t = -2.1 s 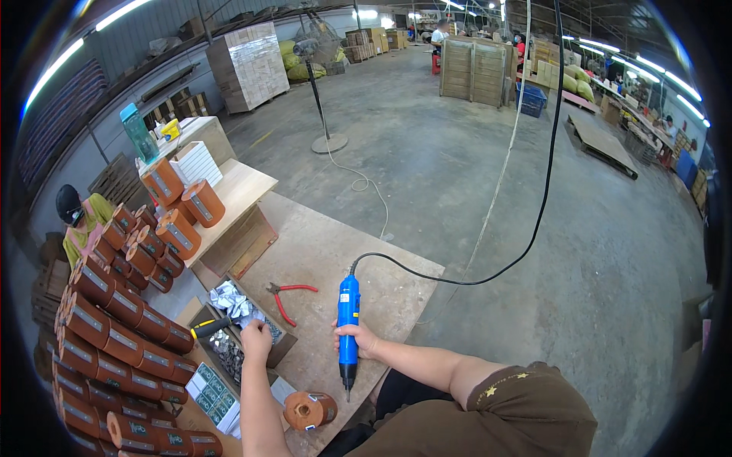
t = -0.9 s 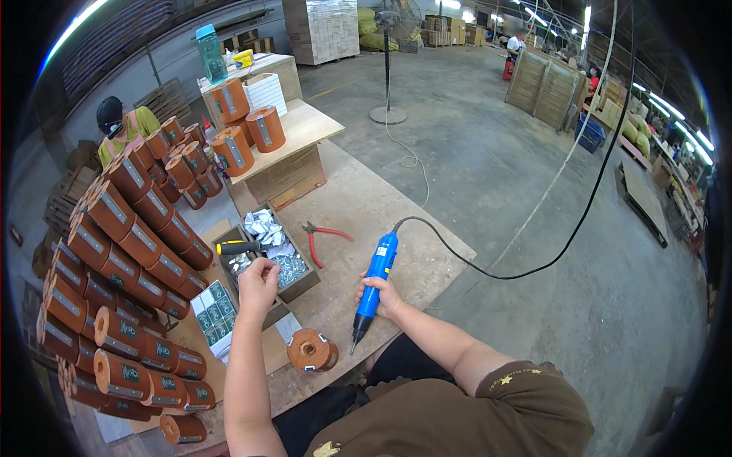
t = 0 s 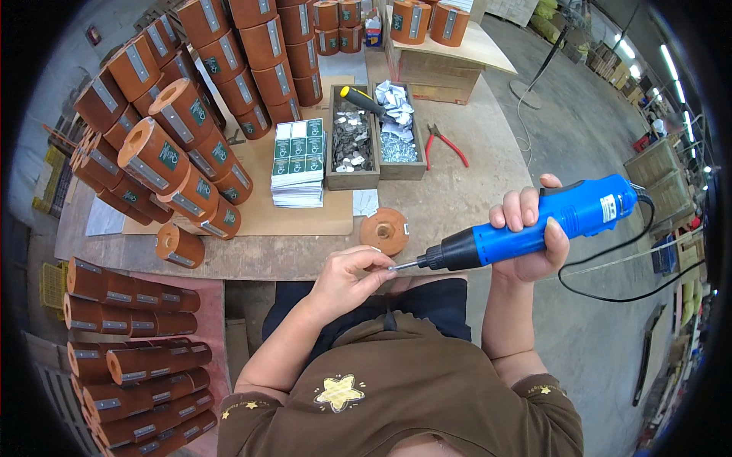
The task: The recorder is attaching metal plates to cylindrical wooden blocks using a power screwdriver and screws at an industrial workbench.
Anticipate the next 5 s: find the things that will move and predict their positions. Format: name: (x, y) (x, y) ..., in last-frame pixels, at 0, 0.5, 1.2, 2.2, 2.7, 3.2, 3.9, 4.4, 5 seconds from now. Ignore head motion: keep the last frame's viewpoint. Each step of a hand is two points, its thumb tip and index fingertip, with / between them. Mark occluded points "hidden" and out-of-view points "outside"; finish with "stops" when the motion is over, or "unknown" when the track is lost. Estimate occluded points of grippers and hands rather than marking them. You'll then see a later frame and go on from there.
blue power screwdriver: (535, 224) (539, 239) (542, 254) (546, 244) (549, 239) (540, 225) (542, 217) (540, 220) (539, 233)
small metal plate: hidden hidden hidden hidden hidden hidden hidden (354, 161) (372, 232)
small silver screw: (391, 268) (392, 276) (398, 284) (401, 264) (409, 258) (406, 249) (417, 239) (415, 243) (400, 259)
left hand: (387, 273)/(389, 265) (388, 280)/(390, 273) (394, 287)/(393, 282) (386, 279)/(394, 228) (379, 258)/(376, 236) (377, 263)/(375, 237) (334, 164)/(337, 162) (357, 173)/(354, 163) (367, 242)/(369, 236)
right hand: (556, 226)/(549, 170) (542, 257)/(548, 183) (534, 293)/(550, 205) (564, 264)/(573, 186) (565, 256)/(572, 184) (556, 239)/(559, 174) (556, 229)/(559, 172) (554, 232)/(558, 175) (551, 247)/(558, 184)

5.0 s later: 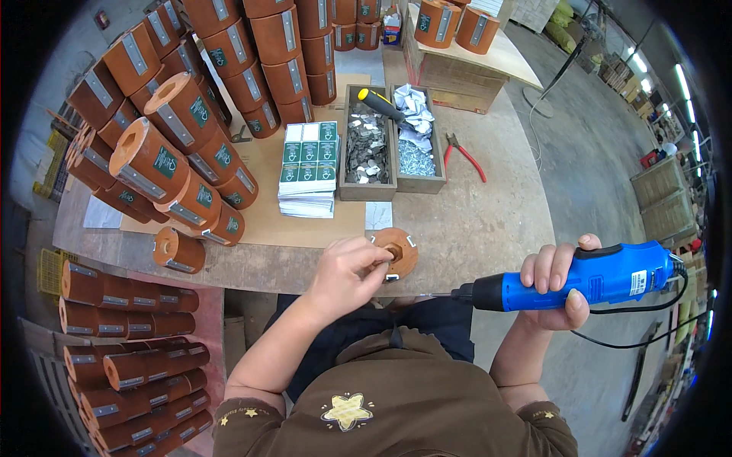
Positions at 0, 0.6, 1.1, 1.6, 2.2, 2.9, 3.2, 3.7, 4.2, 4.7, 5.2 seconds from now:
blue power screwdriver: (566, 281) (561, 281) (557, 282) (545, 267) (522, 256) (506, 234) (503, 227) (500, 232) (498, 225) (491, 229) (485, 236)
small metal plate: (388, 255) (394, 272) stops
small silver screw: (421, 296) (417, 298) (414, 300) (401, 280) (391, 269) hidden hidden hidden hidden hidden hidden
left hand: (382, 266)/(385, 260) (392, 283)/(398, 271) (389, 282)/(390, 265) stops

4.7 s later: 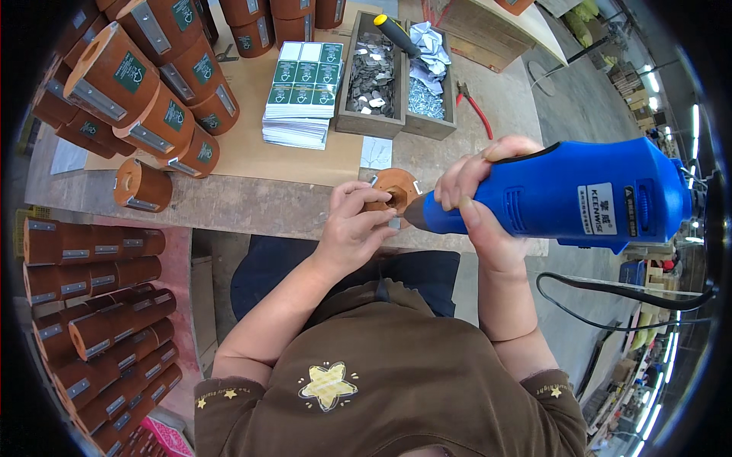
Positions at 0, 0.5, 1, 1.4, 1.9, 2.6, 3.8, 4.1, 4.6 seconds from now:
blue power screwdriver: (549, 195) (543, 203) (544, 188) (550, 198) (565, 220) (570, 228) (567, 231) stops
small metal plate: (394, 223) (394, 223) (396, 222) (392, 221) (388, 216) hidden hidden hidden (376, 179)
right hand: (455, 208)/(490, 145) (429, 208)/(465, 154) (474, 194)/(501, 132) (560, 189)/(561, 158) (571, 214)/(574, 178) (576, 224)/(578, 191) (571, 225)/(576, 202) (573, 225)/(579, 200) (580, 231)/(585, 201)

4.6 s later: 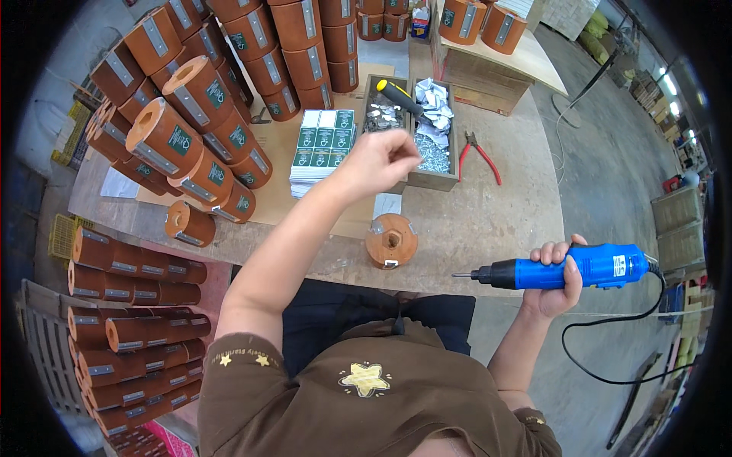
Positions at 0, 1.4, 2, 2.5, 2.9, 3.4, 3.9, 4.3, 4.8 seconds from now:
blue power screwdriver: (563, 268) (492, 223) (458, 195) (438, 184) (429, 182) (445, 165) (502, 227) (539, 301) (553, 310)
left hand: (415, 163)/(412, 159) (377, 281)/(376, 276) (380, 280)/(379, 276) (380, 281)/(379, 277) (380, 281)/(379, 277) (380, 283)/(379, 277) (380, 294)/(381, 289) (393, 300)/(392, 296) (392, 301)/(396, 299)
right hand: (571, 264)/(578, 232) (466, 221)/(489, 163) (416, 196)/(444, 147) (393, 198)/(414, 142) (374, 204)/(395, 153) (377, 199)/(387, 151) (438, 240)/(467, 169) (522, 314)/(542, 240) (532, 323)/(561, 250)

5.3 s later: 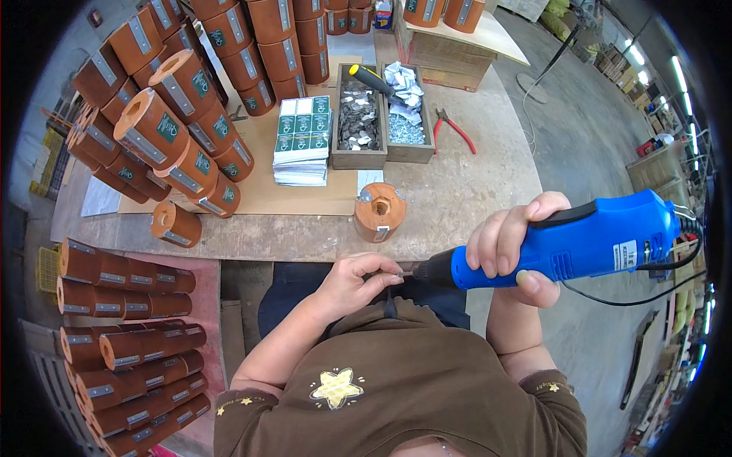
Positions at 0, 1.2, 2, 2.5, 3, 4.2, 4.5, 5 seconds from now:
blue power screwdriver: (554, 243) (554, 231) (581, 229) (570, 231) (558, 232) (505, 174) (497, 167) (484, 155)
small silver screw: (399, 274) (404, 240) (443, 227) (434, 234) (410, 245) (382, 216) hidden hidden
left hand: (395, 277)/(396, 271) (366, 219)/(358, 187) (354, 141)/(360, 138) (380, 179)/(381, 177) (383, 242)/(388, 223) (382, 233)/(381, 217) stops
right hand: (528, 278)/(541, 196) (555, 242)/(570, 177) (576, 237)/(590, 186) (575, 239)/(587, 185) (562, 241)/(572, 177) (461, 184)/(478, 136) unknown

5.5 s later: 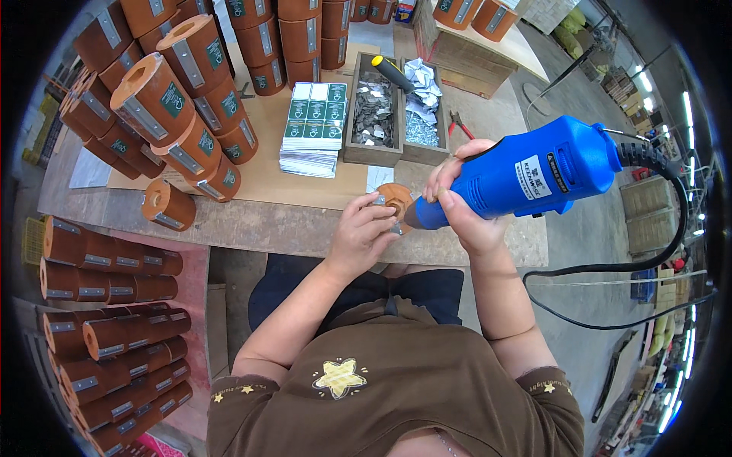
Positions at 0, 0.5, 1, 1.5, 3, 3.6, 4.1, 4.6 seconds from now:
blue power screwdriver: (517, 175) (516, 172) (508, 169) (503, 173) (570, 229) (580, 236) (577, 231) (585, 243)
cylindrical wooden block: (392, 208) (394, 208) (393, 207) (394, 207) (431, 217) (437, 199) stops
small metal plate: (396, 228) (398, 229) (398, 230) (394, 229) (356, 222) (361, 227) (365, 230) hidden
left hand: (394, 236)/(393, 221) (395, 236)/(394, 223) (393, 238)/(395, 221) (391, 237)/(393, 222) (377, 233)/(395, 202) (428, 126)/(430, 115) (427, 136)/(428, 132) (433, 227)/(433, 221)
right hand: (435, 195)/(449, 156) (440, 192)/(447, 152) (432, 196)/(432, 160) (416, 197)/(439, 155) (564, 225)/(570, 192) (576, 233)/(586, 203) (577, 226)/(586, 199) (609, 253)/(618, 204)

